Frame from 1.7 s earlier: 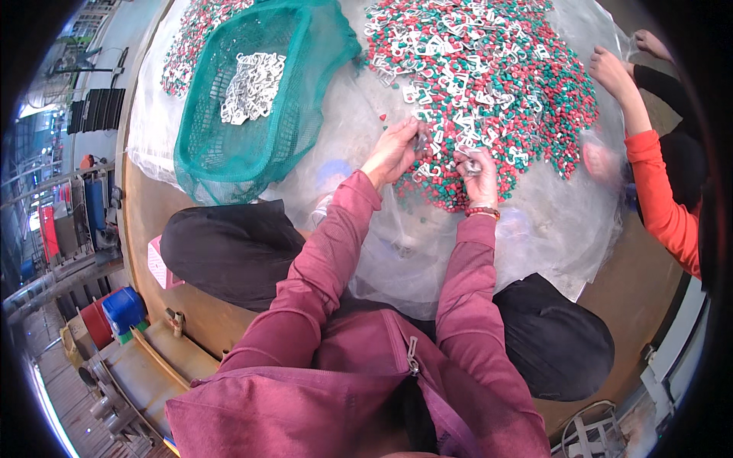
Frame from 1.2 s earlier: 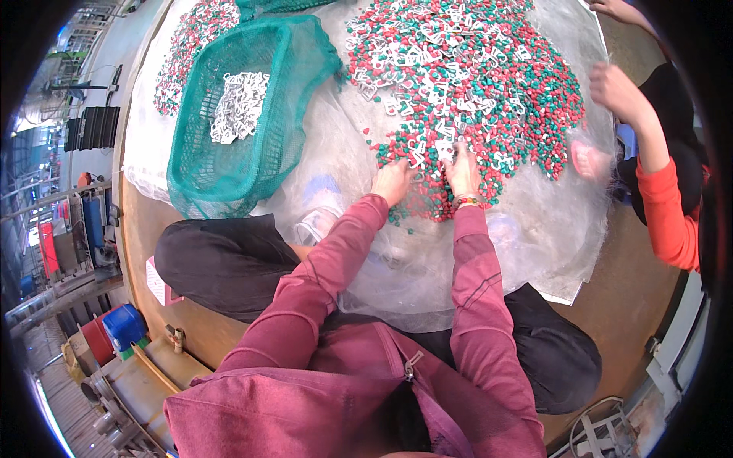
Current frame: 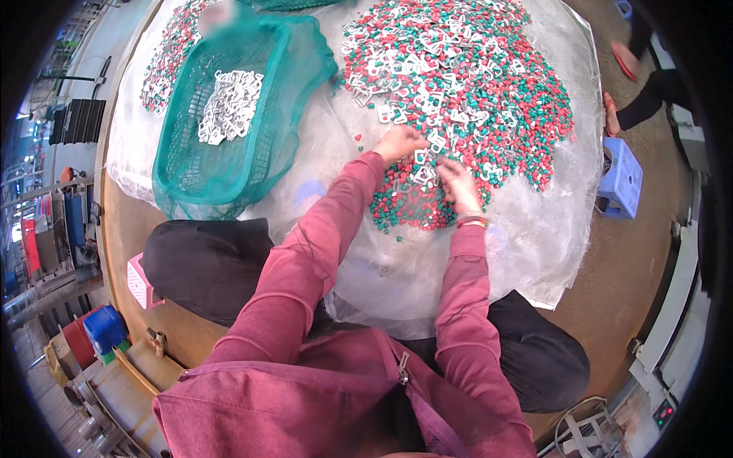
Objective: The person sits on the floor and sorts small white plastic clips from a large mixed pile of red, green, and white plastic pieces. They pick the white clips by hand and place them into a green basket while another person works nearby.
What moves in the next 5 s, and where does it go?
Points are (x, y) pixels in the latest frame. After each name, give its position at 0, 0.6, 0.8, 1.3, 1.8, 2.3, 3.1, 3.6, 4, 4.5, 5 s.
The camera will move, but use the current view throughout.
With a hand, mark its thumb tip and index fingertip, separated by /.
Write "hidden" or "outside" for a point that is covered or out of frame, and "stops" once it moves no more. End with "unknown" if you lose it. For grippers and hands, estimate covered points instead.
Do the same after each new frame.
handful of white plastic clips: (458, 182) (435, 184) (436, 177) (431, 165) (442, 166) (453, 175) (427, 169) (488, 169) (412, 157) (198, 106) hidden
left hand: (423, 146)/(418, 140) (405, 142)/(399, 143) (399, 124)/(406, 127) (414, 183)/(412, 171) (405, 153)/(395, 148) (402, 162)/(389, 156) (405, 134)/(407, 139) (409, 154)/(408, 150) (394, 140)/(408, 141) (202, 120)/(210, 81) (417, 96)/(381, 71)
right hand: (439, 171)/(442, 161) (441, 162)/(436, 160) (437, 158)/(437, 150) (425, 163)/(436, 163) (438, 167)/(453, 151) (459, 158)/(453, 161) (431, 162)/(429, 160) (504, 155)/(489, 142) (414, 131)/(406, 130) (484, 112)/(488, 102) (453, 168)/(486, 126)

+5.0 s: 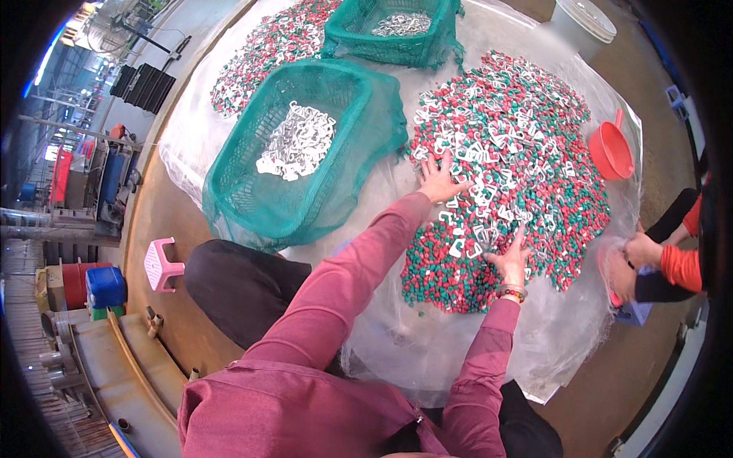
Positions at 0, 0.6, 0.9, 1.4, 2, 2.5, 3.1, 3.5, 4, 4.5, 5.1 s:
handful of white plastic clips: hidden hidden hidden (479, 250) (466, 263) (509, 283) (465, 261) (486, 270) (480, 267) (484, 257) (489, 252)
handful of white plastic clips: hidden hidden hidden hidden hidden hidden hidden hidden (415, 240) (441, 241) (428, 233)
left hand: (473, 184)/(445, 149) (472, 247)/(471, 223) (464, 233)/(470, 210) (455, 240)/(460, 199) (460, 262)/(445, 258) (445, 237)/(441, 233) (416, 256)/(406, 250) (424, 243)/(415, 236) (429, 224)/(429, 228) (450, 221)/(453, 224) (475, 242)/(477, 236)
right hand: (487, 258)/(527, 224) (462, 250)/(483, 237) (476, 258)/(482, 243) (485, 246)/(482, 239) (463, 259)/(471, 257) (525, 268)/(515, 262) (460, 250)/(463, 248) (488, 250)/(487, 252) (482, 248)/(480, 247) (486, 246)/(479, 241) (487, 244)/(489, 232)

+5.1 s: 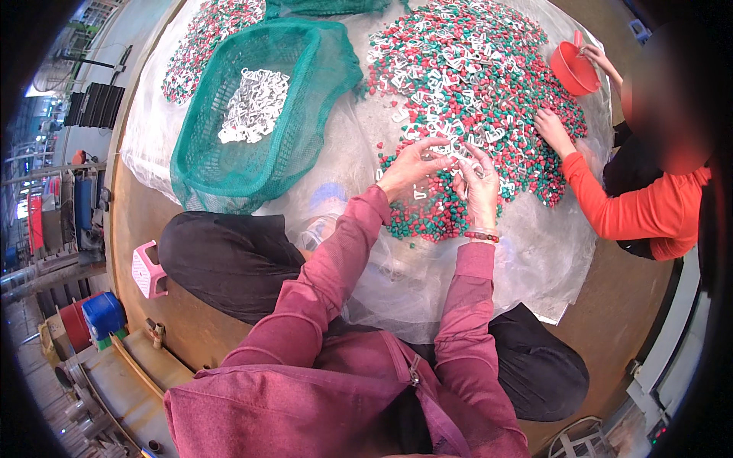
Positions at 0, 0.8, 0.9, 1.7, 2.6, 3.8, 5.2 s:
handful of white plastic clips: (467, 167) (470, 196) (461, 199) (447, 171) hidden hidden hidden
handful of white plastic clips: (401, 161) (385, 157) (383, 159) (415, 166) hidden hidden hidden
left hand: (450, 158)/(452, 153) (385, 139)/(392, 137) (386, 141)/(392, 139) (403, 148)/(413, 147) (232, 109)/(231, 107) (404, 91)/(397, 81) (412, 131)/(419, 141)
right hand: (463, 159)/(463, 148) (474, 170)/(473, 177) (459, 177)/(459, 180) (449, 153)/(451, 155) (456, 129)/(455, 114) (453, 180)/(472, 160) (457, 160)/(453, 156)

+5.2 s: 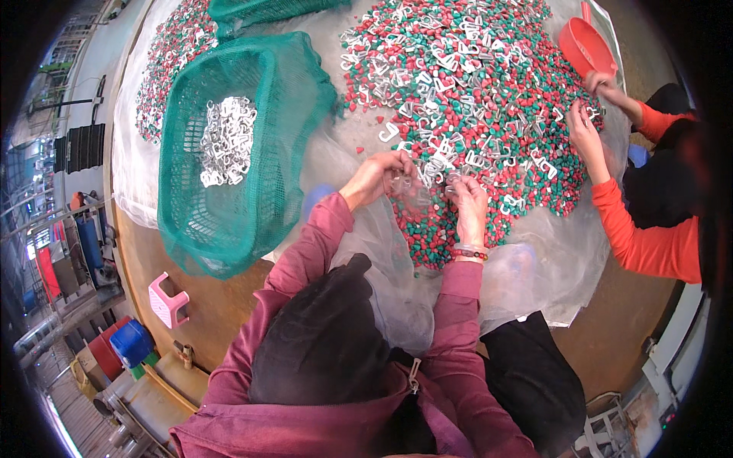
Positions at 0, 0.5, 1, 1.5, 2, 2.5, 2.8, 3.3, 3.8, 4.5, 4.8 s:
handful of white plastic clips: (400, 183) (393, 173) (387, 163) (380, 152) (375, 151) (370, 149) (372, 148) (375, 146) (376, 147) (377, 147) (379, 153)
handful of white plastic clips: (454, 185) (463, 188) (473, 191) (472, 190) (472, 188) (469, 188) (467, 188) (463, 187) (468, 190) (475, 194) (477, 196)
left hand: (404, 157)/(413, 168) (426, 192)/(420, 178) (411, 167)/(410, 162) (382, 132)/(394, 132) (420, 185)/(412, 173) (379, 121)/(387, 131) (409, 159)/(403, 147) (385, 121)/(391, 132) (406, 165)/(399, 152) (383, 115)/(394, 128) (417, 177)/(421, 162)
right hand: (459, 178)/(454, 174) (433, 167)/(449, 146) (477, 188)/(476, 175) (426, 181)/(438, 171) (472, 178)/(475, 155) (425, 181)/(437, 163) (447, 169)/(443, 178) (476, 175)/(462, 152) (449, 188)/(448, 172) (451, 173)/(449, 165) (494, 173)/(478, 167)

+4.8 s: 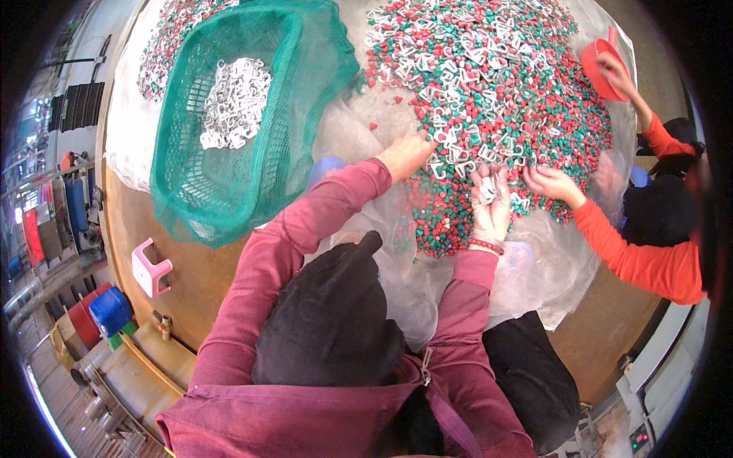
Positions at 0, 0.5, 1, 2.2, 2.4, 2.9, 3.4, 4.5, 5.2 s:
handful of white plastic clips: hidden hidden hidden hidden (476, 160) (479, 167) (489, 174) (495, 177) (505, 193)
left hand: (427, 162)/(432, 148) (428, 122)/(430, 126) (421, 161)/(424, 149) (324, 62)/(325, 44) (431, 141)/(439, 123) (435, 165)/(437, 135) (447, 157)/(452, 142) (436, 157)/(426, 147) (444, 165)/(440, 151)
right hand: (507, 169)/(492, 160) (450, 156)/(465, 142) (484, 164)/(476, 159) (448, 170)/(454, 147) (473, 162)/(475, 150) (483, 166)/(485, 154) (484, 167)/(488, 156) (482, 175)/(499, 166) (519, 177)/(509, 171)

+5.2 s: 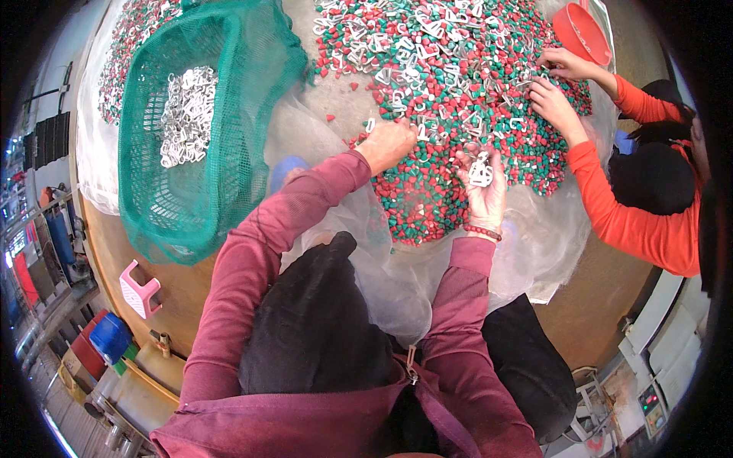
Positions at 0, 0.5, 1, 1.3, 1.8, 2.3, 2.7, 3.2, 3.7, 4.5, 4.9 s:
handful of white plastic clips: (480, 172) (449, 154) (469, 167) (470, 166) (473, 165) (476, 164) (427, 124) (433, 133) (440, 144) hidden hidden
handful of white plastic clips: hidden (383, 118) hidden hidden hidden hidden (344, 117) hidden hidden (344, 111) (348, 122)
left hand: (412, 149)/(406, 134) (390, 100)/(395, 112) (376, 127)/(368, 117) (379, 135)/(371, 120) (379, 152)/(380, 141) (411, 136)/(399, 124) (359, 90)/(371, 99) (369, 148)/(369, 139) (386, 119)/(379, 92) (344, 96)/(363, 91) (361, 95)/(368, 105)
right hand: (493, 154)/(482, 148) (434, 145)/(437, 146) (471, 158)/(471, 148) (436, 148)/(434, 142) (415, 150)/(426, 142) (495, 144)/(484, 141) (418, 127)/(428, 114) (417, 140)/(427, 125) (445, 130)/(437, 136) (395, 124)/(398, 99) (442, 120)/(444, 111)

